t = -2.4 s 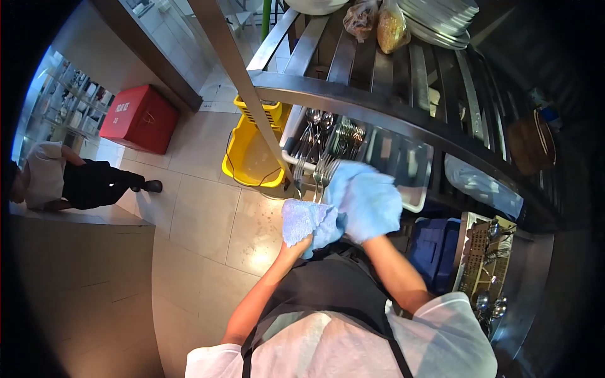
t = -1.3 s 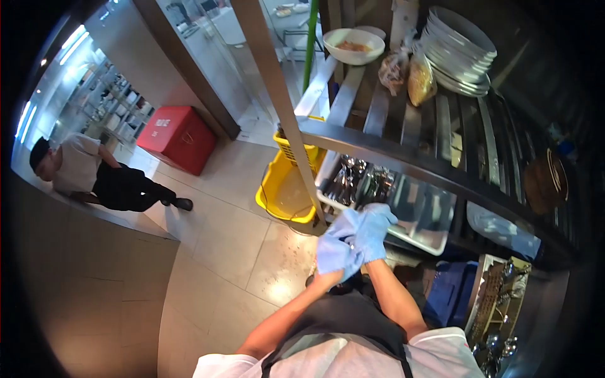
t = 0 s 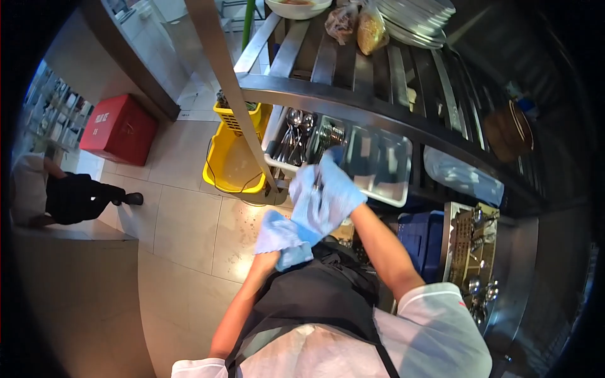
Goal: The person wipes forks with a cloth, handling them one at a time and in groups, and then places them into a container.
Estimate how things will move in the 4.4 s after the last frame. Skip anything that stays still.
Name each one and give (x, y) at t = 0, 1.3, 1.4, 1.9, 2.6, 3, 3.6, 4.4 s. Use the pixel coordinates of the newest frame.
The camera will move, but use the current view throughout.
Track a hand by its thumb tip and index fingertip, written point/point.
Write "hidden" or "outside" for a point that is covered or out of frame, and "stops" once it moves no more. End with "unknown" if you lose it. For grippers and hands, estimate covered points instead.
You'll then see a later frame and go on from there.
light blue cloth: (310, 215) (321, 353) (324, 357) (311, 364) (295, 371) (309, 371) outside (296, 360)
large bunch of metal forks: hidden (483, 246) (483, 246) (480, 242) (476, 224) (475, 221) (480, 239) (481, 237)
left hand: (286, 231)/(289, 222) (326, 342)/(324, 327) (327, 346)/(324, 331) (318, 358)/(312, 343) (310, 370)/(300, 355) (318, 372)/(307, 356) (346, 363)/(337, 345) (311, 357)/(293, 336)
right hand: (321, 160)/(312, 181) (496, 261)/(498, 259) (506, 261)/(506, 258) (475, 254)/(493, 234) (470, 233)/(483, 220) (468, 225)/(478, 214) (474, 240)/(481, 233) (477, 236)/(485, 232)

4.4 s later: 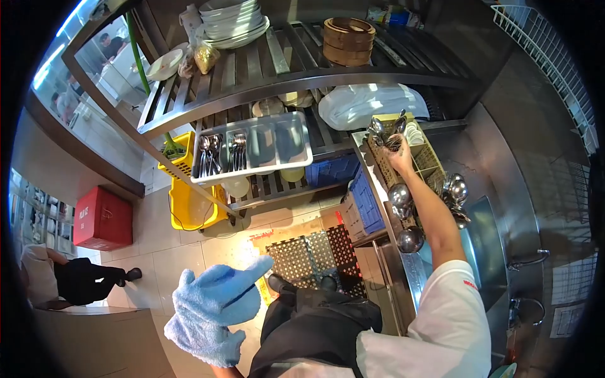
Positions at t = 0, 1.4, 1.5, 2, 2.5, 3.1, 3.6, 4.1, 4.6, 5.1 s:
light blue cloth: (214, 307) (210, 246) (208, 239) (203, 206) (194, 229) (193, 271) (165, 247) (168, 237) (215, 199) (219, 195)
large bunch of metal forks: (393, 143) (200, 217) (195, 215) (165, 200) (138, 250) (145, 262) (128, 248) (111, 266) (177, 195) (199, 187)
left hand: (224, 301)/(207, 283) (220, 240)/(214, 231) (219, 237)/(212, 230) (195, 193)/(192, 196) (153, 226)/(164, 216) (147, 245)/(165, 239) (140, 250)/(152, 242) (129, 269)/(139, 262) (191, 212)/(194, 203) (218, 204)/(216, 199)
right hand: (387, 144)/(394, 135) (192, 235)/(197, 217) (197, 239)/(200, 218) (236, 188)/(242, 200) (238, 204)/(231, 210) (228, 249)/(228, 252) (237, 244)/(231, 247) (184, 200)/(186, 199) (226, 168)/(231, 163) (215, 188)/(215, 182)

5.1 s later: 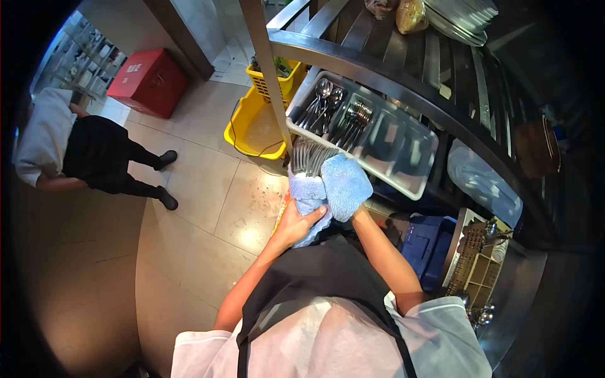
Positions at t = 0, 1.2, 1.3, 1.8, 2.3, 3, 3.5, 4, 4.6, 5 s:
light blue cloth: (331, 192) (309, 168) (313, 166) (315, 179) (312, 170) (319, 177) (313, 173) (322, 154) (303, 172) (310, 171)
large bunch of metal forks: (310, 163) (289, 146) (284, 147) (277, 138) (272, 145) (276, 151) (280, 155) (278, 145) (275, 146) (277, 151)
left hand: (326, 206)/(324, 195) (304, 188)/(304, 180) (301, 187)/(300, 178) (303, 178)/(299, 166) (302, 182)/(302, 174) (307, 186)/(307, 180) (307, 190)/(307, 184) (303, 184)/(301, 175) (298, 180)/(297, 171) (299, 184)/(295, 173)
right hand: (328, 178)/(332, 169) (318, 135)/(315, 129) (319, 127)/(314, 132) (320, 152)/(319, 152) (312, 155)/(318, 152) (314, 160)/(319, 151) (320, 143)/(324, 147) (322, 114)/(320, 116) (309, 139)/(313, 136) (306, 149)/(315, 144)

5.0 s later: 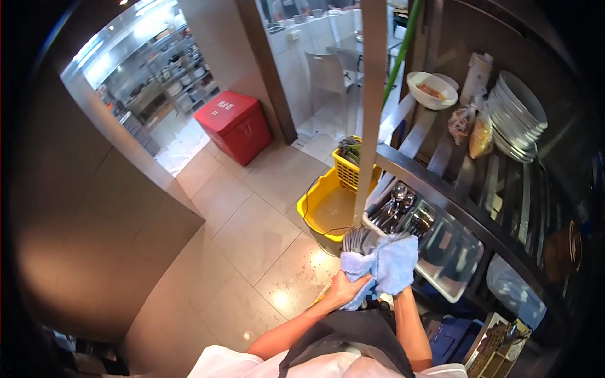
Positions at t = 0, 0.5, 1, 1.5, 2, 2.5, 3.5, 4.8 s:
light blue cloth: (382, 266) (388, 274) (385, 277) (390, 279) (382, 267) (378, 267) (349, 265) (257, 129)
large bunch of metal forks: (358, 243) (361, 248) (359, 247) (360, 248) (359, 246) (355, 247) (329, 242) (242, 127)
few metal forks: hidden (395, 247) (394, 248) (402, 248) hidden hidden (351, 234) hidden
left hand: (369, 274)/(367, 264) (370, 282)/(371, 272) (370, 281)/(371, 273) (375, 282)/(374, 275) (372, 277)/(371, 269) (366, 278)/(364, 269) (344, 274)/(343, 264) (248, 136)/(247, 136)
right hand: (385, 249)/(393, 247) (388, 271)/(394, 264) (388, 255)/(403, 259) (398, 264)/(405, 267) (382, 241)/(393, 241) (384, 245)/(395, 241) (356, 249)/(355, 248) (257, 119)/(262, 120)

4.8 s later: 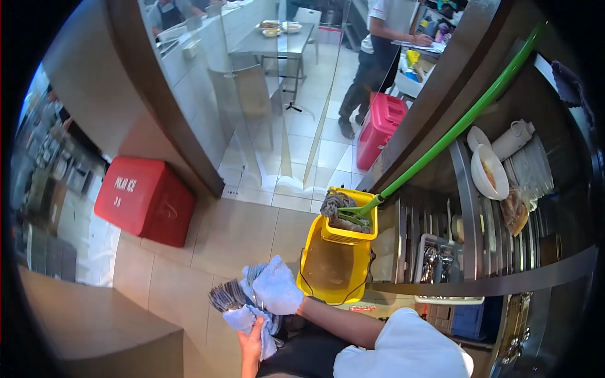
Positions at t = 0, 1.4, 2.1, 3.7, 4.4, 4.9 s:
light blue cloth: (267, 298) (278, 267) (292, 277) outside outside outside
large bunch of metal forks: (230, 297) (266, 228) (277, 239) outside outside outside
left hand: (262, 316)/(251, 308) (255, 263)/(264, 256) (267, 275)/(276, 266) outside outside outside
right hand: (254, 281)/(263, 279) (284, 255)/(289, 257) (316, 271)/(322, 272) outside outside outside

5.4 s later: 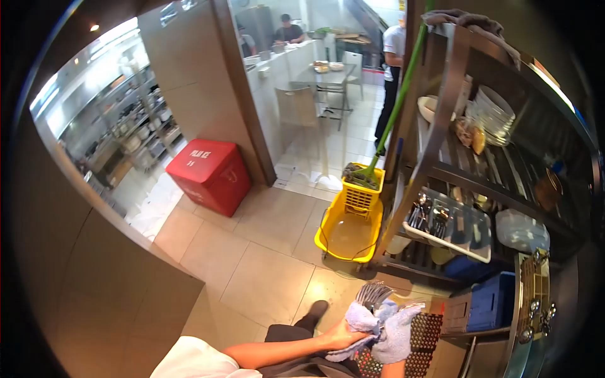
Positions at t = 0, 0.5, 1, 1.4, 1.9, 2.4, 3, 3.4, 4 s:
light blue cloth: (382, 331) (315, 305) (240, 253) (213, 236) (242, 221) (280, 235) (385, 273) (421, 257) (408, 253)
large bunch of metal forks: (372, 297) (302, 277) (208, 233) (207, 223) (228, 207) (271, 203) (354, 247) (394, 240) (399, 233)
few metal forks: hidden hidden (265, 228) (264, 216) (263, 201) (321, 219) (434, 249) (443, 216) (443, 216)
left hand: (372, 331)/(375, 322) (300, 309)/(304, 295) (216, 259)/(218, 254) (216, 241)/(218, 237) (244, 227)/(244, 221) (276, 231)/(281, 227) (350, 270)/(353, 269) (400, 262)/(398, 260) (399, 257)/(399, 258)
right hand: (374, 327)/(383, 314) (335, 282)/(323, 280) (264, 233)/(273, 223) (206, 212)/(215, 220) (239, 206)/(244, 204) (289, 222)/(297, 223) (426, 259)/(431, 263) (439, 249)/(446, 238) (418, 240)/(424, 234)

